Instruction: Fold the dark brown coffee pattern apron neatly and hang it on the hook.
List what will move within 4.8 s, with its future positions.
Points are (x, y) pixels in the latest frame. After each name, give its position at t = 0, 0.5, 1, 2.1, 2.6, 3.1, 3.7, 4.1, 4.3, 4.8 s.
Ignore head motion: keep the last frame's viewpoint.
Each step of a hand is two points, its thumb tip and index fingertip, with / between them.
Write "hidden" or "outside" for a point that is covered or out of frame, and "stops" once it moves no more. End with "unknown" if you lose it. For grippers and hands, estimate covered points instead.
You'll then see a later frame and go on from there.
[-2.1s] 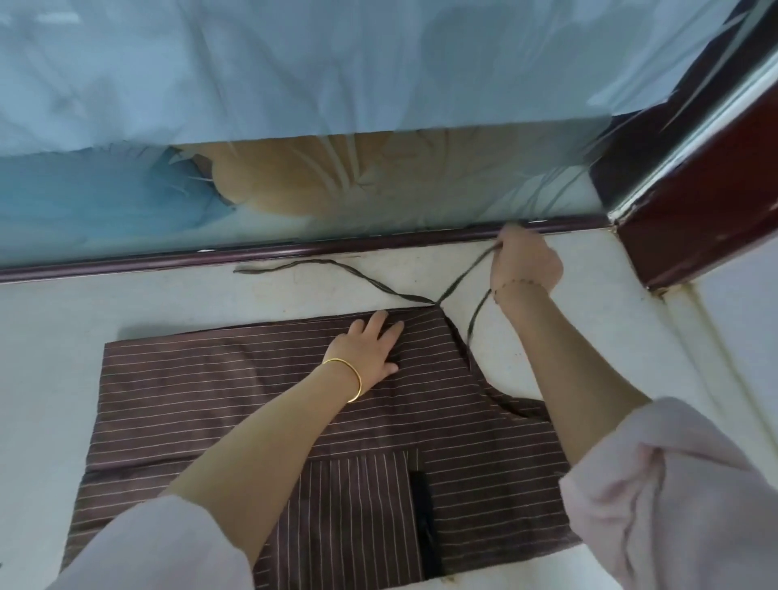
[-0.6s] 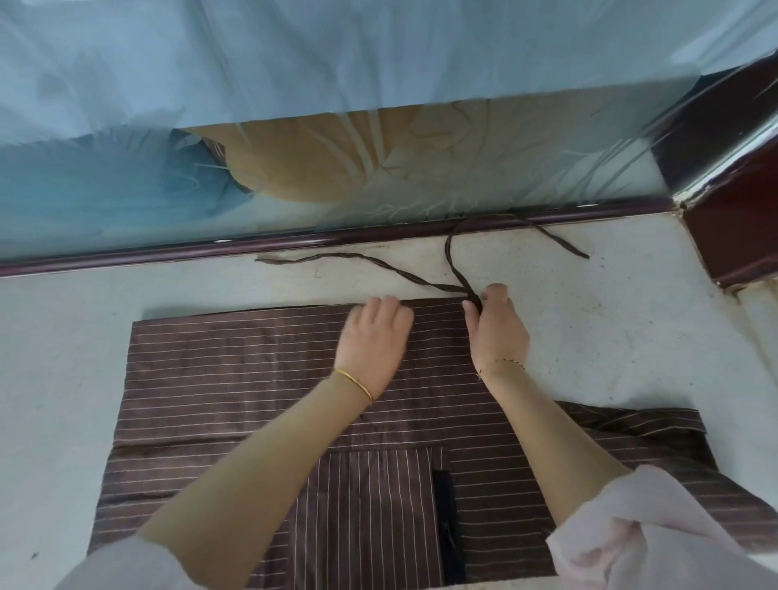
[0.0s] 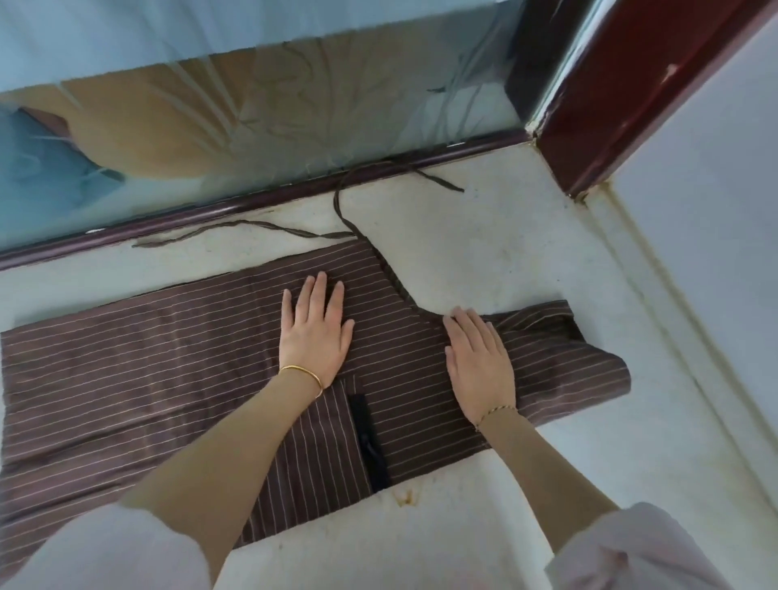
dark brown striped apron: (304, 389) (316, 376) (313, 367) (323, 362) (340, 377) (345, 393) (316, 375) (309, 382) (331, 407) (347, 424)
left hand: (349, 319)/(337, 283) (451, 338)/(449, 314) (445, 315)/(442, 310) (438, 308)/(431, 297) (472, 366)/(463, 325) (270, 309)/(274, 263) (249, 287)/(249, 276) (183, 334)/(180, 309) (174, 433)/(196, 406) (165, 544)/(198, 496)
right hand: (448, 344)/(449, 322) (568, 330)/(579, 345) (577, 323)/(593, 302) (572, 305)/(591, 296) (511, 355)/(531, 325) (369, 301)/(357, 271) (335, 272)/(336, 256) (343, 264)/(332, 267) (390, 386)/(358, 359) (417, 447)/(390, 413)

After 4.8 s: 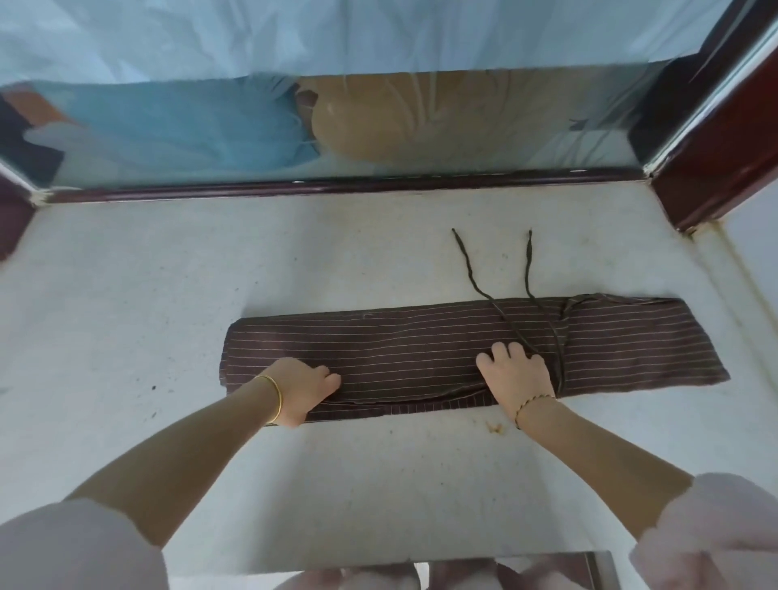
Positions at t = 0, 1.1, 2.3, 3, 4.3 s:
dark brown striped apron: (456, 355) (460, 339) (438, 307) (449, 347) (482, 367)
left hand: (307, 403)/(332, 380) (394, 325)/(414, 293) (417, 331)/(435, 334) (326, 511)/(362, 465) (540, 280)/(549, 278)
right hand: (508, 391)/(489, 360) (492, 364)/(491, 343) (473, 333)/(478, 317) (464, 424)/(449, 382) (538, 407)/(521, 399)

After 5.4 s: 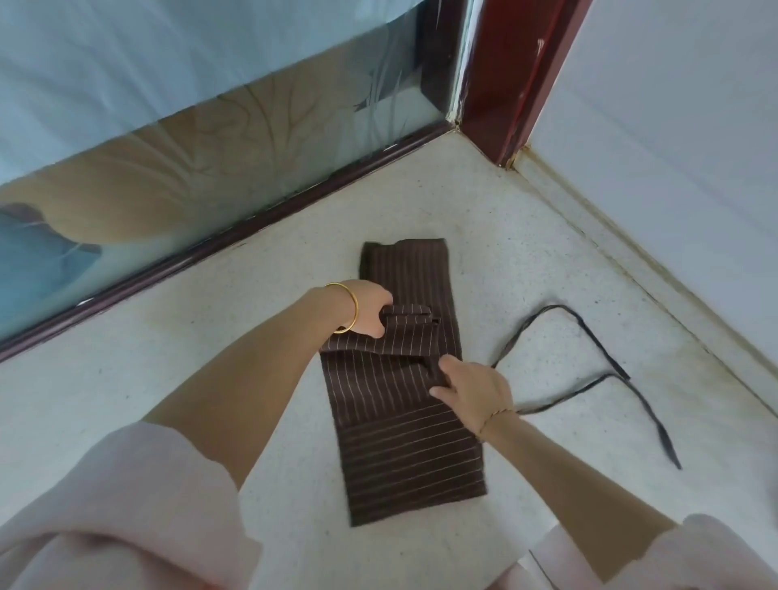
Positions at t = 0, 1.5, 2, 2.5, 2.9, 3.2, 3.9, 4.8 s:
dark brown striped apron: (399, 383) (424, 378) (411, 382) (404, 368) (392, 368) (395, 366) (382, 360) (384, 360)
left hand: (380, 329)/(379, 319) (381, 258)/(376, 251) (345, 278)/(338, 277) (330, 265)/(326, 263) (344, 290)/(350, 269) (367, 329)/(367, 285) (377, 310)/(373, 273) (371, 448)/(375, 466)
right hand: (427, 381)/(445, 375) (455, 353)/(464, 359) (444, 339)/(452, 340) (435, 334)/(447, 334) (448, 329)/(448, 317) (503, 368)/(505, 360) (472, 418)/(481, 417) (464, 406)/(468, 411)

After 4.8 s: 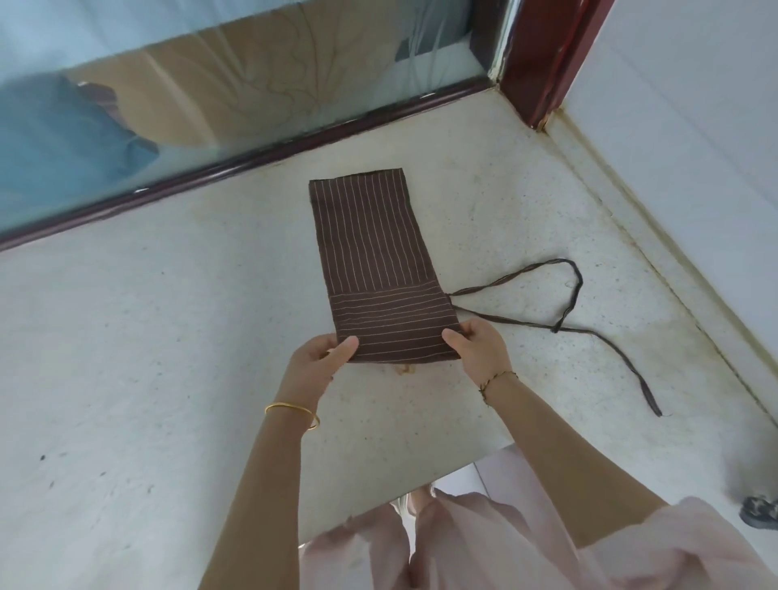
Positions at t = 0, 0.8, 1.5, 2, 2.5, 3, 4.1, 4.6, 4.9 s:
dark brown striped apron: (379, 270) (377, 283) (374, 275) (380, 279) (378, 273) (383, 304) (390, 286) stops
left hand: (354, 337)/(355, 354) (356, 363)/(343, 365) (401, 319)/(392, 289) (397, 314)/(386, 300) (391, 365)/(394, 353) (366, 282)/(369, 284) (350, 237)/(342, 229) (400, 286)/(389, 247) (403, 286)/(390, 246)
right hand: (445, 328)/(449, 334) (444, 331)/(455, 347) (425, 316)/(417, 292) (415, 293)/(408, 274) (442, 281)/(409, 267) (460, 313)/(442, 327) (424, 308)/(436, 306) (442, 295)/(448, 296) (480, 247)/(464, 221)

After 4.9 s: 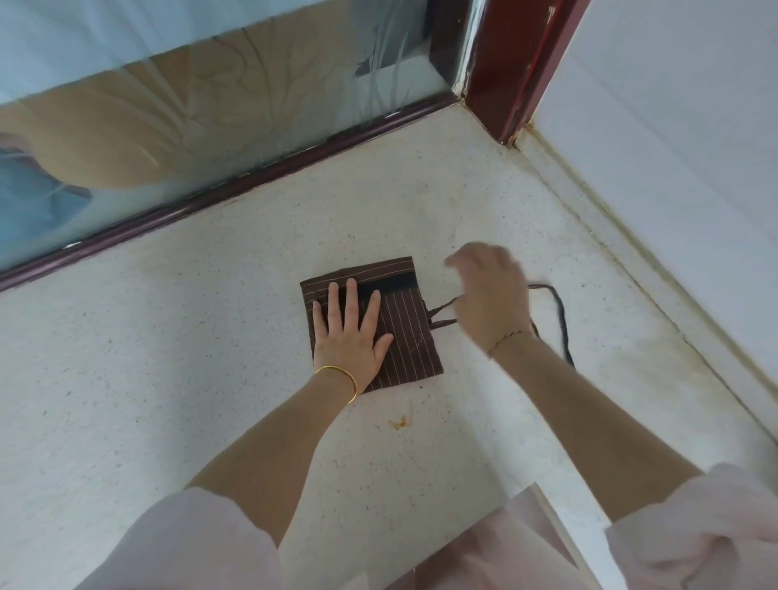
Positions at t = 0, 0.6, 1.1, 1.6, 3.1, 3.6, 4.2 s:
dark brown striped apron: (371, 325) (366, 324) (377, 322) (376, 330) (370, 311) (386, 381) (374, 381)
left hand: (389, 330)/(370, 286) (389, 330)/(372, 288) (369, 321)/(366, 303) (282, 314)/(280, 330) (338, 374)/(351, 342) (358, 393)/(351, 389) (330, 359)/(313, 372)
right hand: (470, 286)/(449, 259) (419, 353)/(417, 345) (459, 363)/(464, 379) (421, 324)/(414, 325) (432, 342)/(417, 333) (419, 372)/(427, 360) (406, 345)/(424, 349)

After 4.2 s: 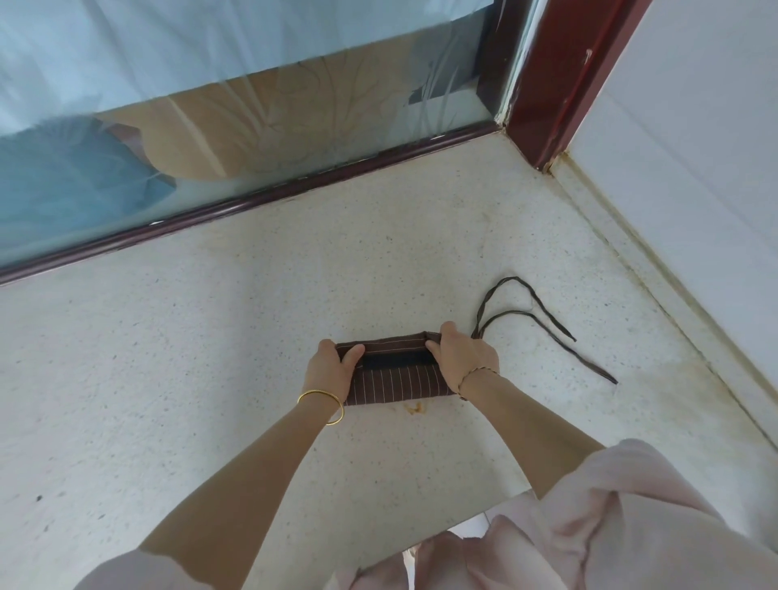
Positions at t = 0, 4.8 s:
dark brown striped apron: (395, 369) (474, 310)
left hand: (358, 341)/(341, 352) (454, 279)/(458, 291)
right hand: (429, 337)/(445, 344) (517, 291)/(505, 316)

